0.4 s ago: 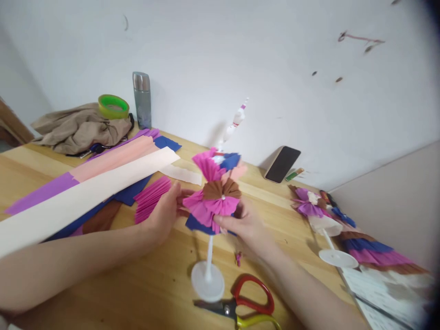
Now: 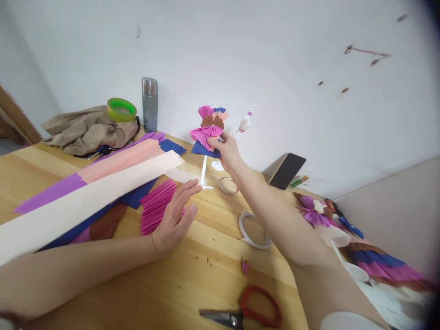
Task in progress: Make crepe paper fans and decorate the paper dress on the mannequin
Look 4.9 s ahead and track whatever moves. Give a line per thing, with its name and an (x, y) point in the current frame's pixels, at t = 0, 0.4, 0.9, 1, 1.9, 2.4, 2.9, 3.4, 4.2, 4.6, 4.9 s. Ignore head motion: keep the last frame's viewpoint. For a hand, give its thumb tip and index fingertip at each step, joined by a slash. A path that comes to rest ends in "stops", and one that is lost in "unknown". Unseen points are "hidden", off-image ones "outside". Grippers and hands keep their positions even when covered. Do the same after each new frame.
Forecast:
mannequin in pink, brown and blue paper dress: (209, 136) (208, 139) (222, 154) (221, 153) (213, 124) (216, 124) (221, 159) (226, 222) (205, 234) (183, 270) (189, 284)
scissors with red and yellow handles: (241, 318) (241, 318) (241, 318) (241, 318) (241, 318) (241, 318) (241, 318) (241, 318) outside outside (299, 300)
left hand: (194, 202)/(203, 189) (188, 192)/(190, 179) (194, 201)/(197, 190) (194, 203)/(198, 192) (205, 225)/(212, 213) (206, 226)/(213, 214) (196, 198)/(199, 199) (224, 204)/(224, 209) (224, 238)/(224, 227) (197, 280)/(204, 265) (205, 296)/(210, 278)
right hand: (205, 139)/(209, 133) (205, 144)/(207, 141) (214, 164)/(219, 157) (215, 163)/(220, 155) (208, 130)/(211, 124) (211, 134)/(214, 126) (219, 173)/(222, 161) (229, 246)/(223, 218) outside/(240, 320) outside outside/(271, 275)

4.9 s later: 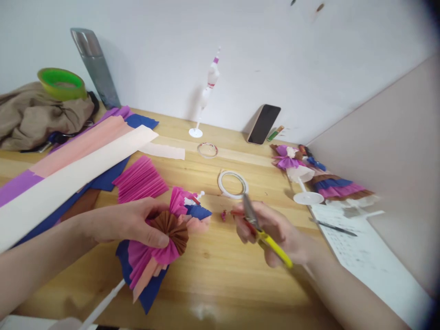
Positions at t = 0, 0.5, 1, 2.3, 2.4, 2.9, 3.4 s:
mannequin in pink, brown and blue paper dress: (160, 242) (167, 252) (170, 256) (171, 258) (171, 258) (172, 258) hidden
scissors with red and yellow handles: (258, 229) (239, 236) (238, 242) (236, 246) stops
left hand: (173, 247)/(183, 233) (177, 264)/(194, 240) (177, 270)/(195, 252) (181, 276)/(177, 259) (182, 278)/(177, 260) (185, 275)/(178, 262) unknown
right hand: (274, 275)/(237, 217) (240, 277)/(226, 234) (236, 270)/(224, 240) (231, 259)/(223, 243) (232, 259)/(223, 243) (230, 250)/(226, 247) (231, 248)/(224, 241)

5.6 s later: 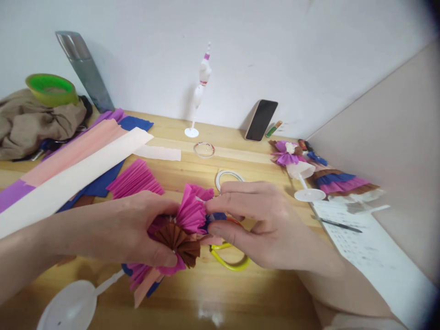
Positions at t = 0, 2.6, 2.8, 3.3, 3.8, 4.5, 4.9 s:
mannequin in pink, brown and blue paper dress: (172, 244) (201, 205) (203, 205) (205, 201) (209, 204) (206, 201) (195, 200)
right hand: (210, 218)/(206, 225) (259, 196)/(264, 213) (249, 205)/(262, 211) (268, 194)/(254, 188) (267, 198)/(268, 217) unknown

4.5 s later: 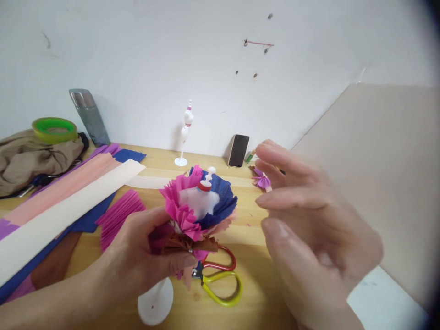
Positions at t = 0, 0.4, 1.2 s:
mannequin in pink, brown and blue paper dress: (190, 227) (180, 227) (171, 211)
left hand: (198, 258)/(197, 229) (186, 256)/(190, 217) (174, 219)/(177, 198)
right hand: (260, 213)/(255, 212) (239, 185)/(241, 171) (198, 217)/(194, 220)

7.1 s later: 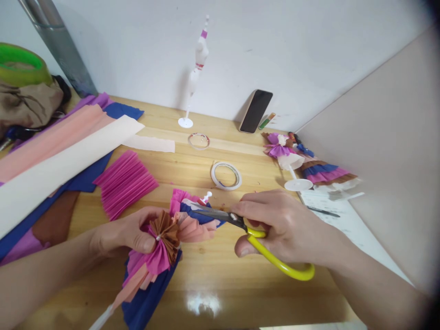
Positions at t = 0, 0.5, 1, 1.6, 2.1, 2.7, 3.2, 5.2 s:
mannequin in pink, brown and blue paper dress: (164, 247) hidden hidden (195, 182) (203, 186) (206, 187) (204, 186) (159, 44)
scissors with red and yellow handles: (245, 224) (252, 218) (241, 231) (217, 226) stops
right hand: (230, 245)/(244, 231) (238, 238)/(245, 225) (242, 240)/(232, 231) (233, 235)/(224, 235) (257, 175)/(270, 165) (253, 156)/(245, 173) (251, 157)/(250, 166) unknown

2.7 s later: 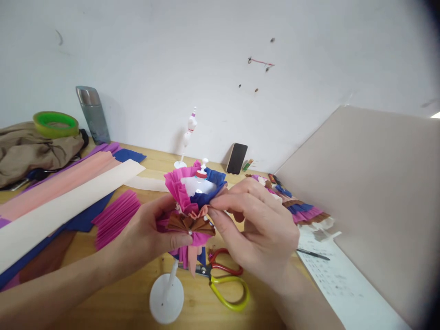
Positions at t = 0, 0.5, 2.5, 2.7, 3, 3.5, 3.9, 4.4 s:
mannequin in pink, brown and blue paper dress: (191, 222) (191, 221) (167, 121) (168, 123) (169, 125) (171, 125) stops
left hand: (201, 245)/(190, 221) (199, 239)/(194, 217) (171, 126)/(169, 116) (172, 130)/(170, 122) (173, 129)/(171, 122) (171, 124)/(170, 120) (175, 132)/(171, 120) (165, 126)/(165, 124)

